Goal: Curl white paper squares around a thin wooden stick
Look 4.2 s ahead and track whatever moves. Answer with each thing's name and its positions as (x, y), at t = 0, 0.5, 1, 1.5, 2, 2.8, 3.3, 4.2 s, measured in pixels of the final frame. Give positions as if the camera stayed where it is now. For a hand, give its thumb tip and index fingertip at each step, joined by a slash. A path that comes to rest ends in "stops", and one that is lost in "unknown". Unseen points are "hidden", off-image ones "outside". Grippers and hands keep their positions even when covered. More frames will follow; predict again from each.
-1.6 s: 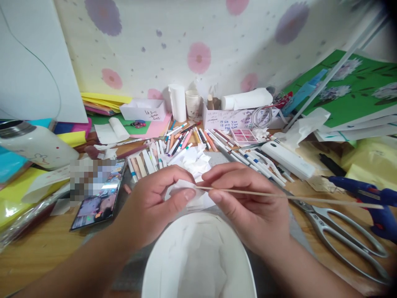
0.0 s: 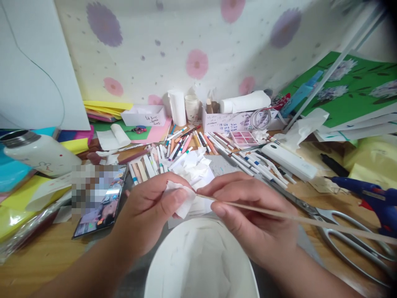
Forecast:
thin wooden stick: (297, 218) (294, 209) (295, 210) (298, 216) (302, 234) (288, 168) (297, 156) (302, 209)
white paper square: (182, 199) (190, 206) (192, 207) (193, 208) (190, 192) (194, 194) hidden hidden
white paper square: hidden hidden hidden hidden hidden (212, 179) (226, 168) (193, 205)
left hand: (185, 189)/(189, 202) (196, 198)/(191, 219) (196, 201)/(191, 221) (198, 202)/(197, 212) (177, 190)/(176, 197) (188, 196)/(184, 212) unknown
right hand: (209, 206)/(210, 212) (211, 211)/(216, 215) (210, 212)/(214, 219) (209, 213)/(211, 217) (215, 201)/(211, 205) (229, 175)/(239, 176) (249, 160)/(257, 165) (212, 212)/(218, 218)

